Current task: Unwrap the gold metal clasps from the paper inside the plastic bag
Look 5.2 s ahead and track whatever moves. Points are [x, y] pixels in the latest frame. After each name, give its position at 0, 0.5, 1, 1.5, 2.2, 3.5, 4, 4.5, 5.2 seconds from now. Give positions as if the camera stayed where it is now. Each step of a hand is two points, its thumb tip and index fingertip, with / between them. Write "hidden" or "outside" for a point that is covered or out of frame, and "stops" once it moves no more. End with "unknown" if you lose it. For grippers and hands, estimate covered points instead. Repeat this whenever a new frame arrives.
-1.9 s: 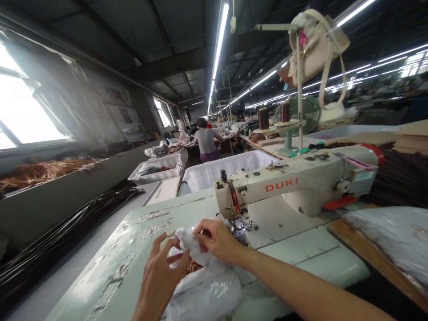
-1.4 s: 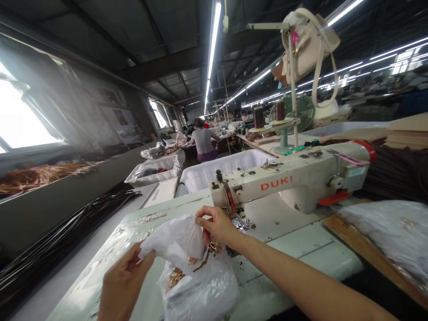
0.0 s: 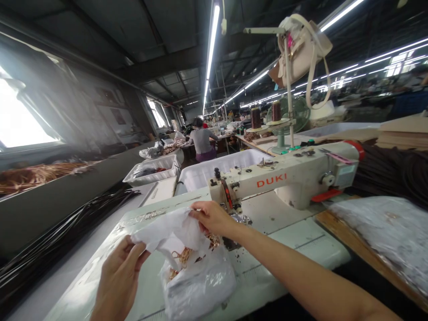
white wrapping paper: [170, 232] [177, 229] [173, 232] [172, 235] [170, 235] [108, 280] [141, 245] [103, 276] [173, 251]
left hand: [148, 238]/[145, 240] [177, 229]/[173, 225] [167, 222]/[166, 220] [172, 235]/[160, 216] [164, 225]/[158, 223] [106, 265]/[101, 255] [147, 239]/[147, 229] [111, 265]/[93, 262] [165, 260]/[167, 245]
right hand: [188, 216]/[189, 222] [181, 223]/[186, 211] [197, 225]/[197, 227] [188, 228]/[191, 229] [183, 240]/[191, 213] [186, 284]/[183, 277] [191, 275]/[189, 267] [182, 280]/[183, 275] [184, 241]/[185, 239]

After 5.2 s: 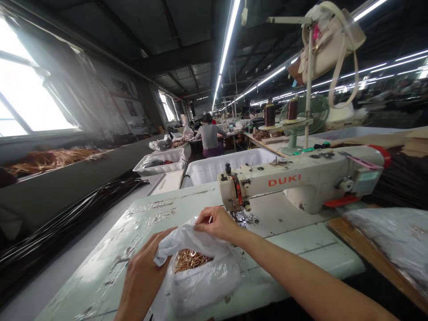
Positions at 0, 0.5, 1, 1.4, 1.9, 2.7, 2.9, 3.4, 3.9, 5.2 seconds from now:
white wrapping paper: [182, 240] [183, 239] [177, 242] [176, 234] [174, 226] [181, 226] [180, 228] [178, 230] [179, 234] [179, 230]
left hand: [174, 247]/[176, 234] [185, 237]/[177, 227] [157, 247]/[155, 239] [164, 242]/[163, 230] [158, 235]/[154, 225] [172, 231]/[169, 216] [174, 228]/[173, 223] [169, 232]/[160, 221] [173, 238]/[166, 247] [153, 237]/[151, 243]
right hand: [192, 232]/[193, 230] [187, 234]/[189, 230] [196, 213]/[196, 217] [206, 216]/[195, 207] [201, 204]/[203, 210] [189, 218]/[189, 201] [194, 233]/[193, 212] [194, 207]/[207, 214] [195, 241]/[202, 219] [208, 227]/[205, 229]

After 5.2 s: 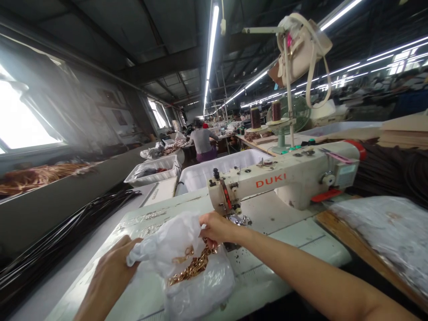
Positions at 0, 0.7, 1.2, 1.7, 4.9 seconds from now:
white wrapping paper: [169, 243] [172, 237] [179, 237] [185, 252] [183, 301]
left hand: [141, 253]/[140, 260] [170, 255]/[162, 233] [156, 237]/[154, 234] [167, 262]/[168, 255] [160, 314]/[165, 291]
right hand: [199, 236]/[196, 239] [191, 234]/[195, 237] [200, 238]/[201, 229] [202, 241]/[190, 231] [189, 287]/[190, 288]

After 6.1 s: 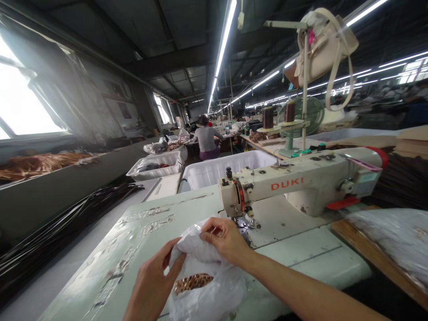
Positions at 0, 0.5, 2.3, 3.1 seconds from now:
white wrapping paper: [197, 246] [194, 244] [189, 245] [184, 239]
left hand: [185, 254]/[184, 243] [178, 234]/[181, 221] [181, 222]/[176, 226] [164, 247]/[162, 250]
right hand: [201, 236]/[202, 237] [195, 229]/[197, 216] [204, 230]/[204, 231] [203, 214]/[205, 218]

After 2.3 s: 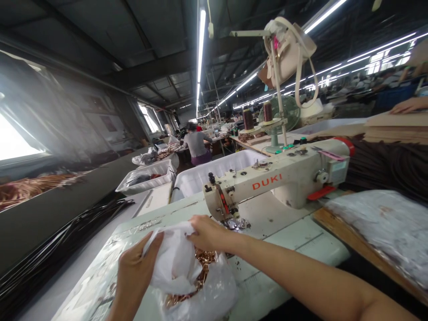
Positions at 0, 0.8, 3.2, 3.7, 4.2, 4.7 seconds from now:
white wrapping paper: [174, 257] [169, 251] [194, 315] outside [187, 290] [186, 310]
clear plastic bag: [203, 290] [203, 290] [203, 290] [203, 290] [196, 275] [195, 280]
left hand: [163, 235]/[162, 239] [150, 262]/[149, 266] unknown
right hand: [189, 239]/[189, 240] [185, 224]/[187, 227] [189, 300]/[184, 308] [184, 307]/[184, 312] [192, 269]/[191, 275] [185, 289]/[185, 292]

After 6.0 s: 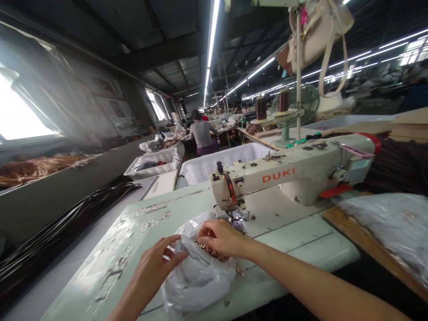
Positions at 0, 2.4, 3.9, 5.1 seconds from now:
white wrapping paper: [195, 265] [186, 254] [195, 256] [200, 252]
clear plastic bag: [201, 269] [198, 284] stops
left hand: [185, 250]/[181, 239] [166, 222]/[166, 223] [155, 269]/[148, 257] [188, 236]/[183, 236]
right hand: [201, 243]/[201, 243] [174, 252]/[192, 242] [184, 237]/[187, 231] [170, 227]/[181, 227]

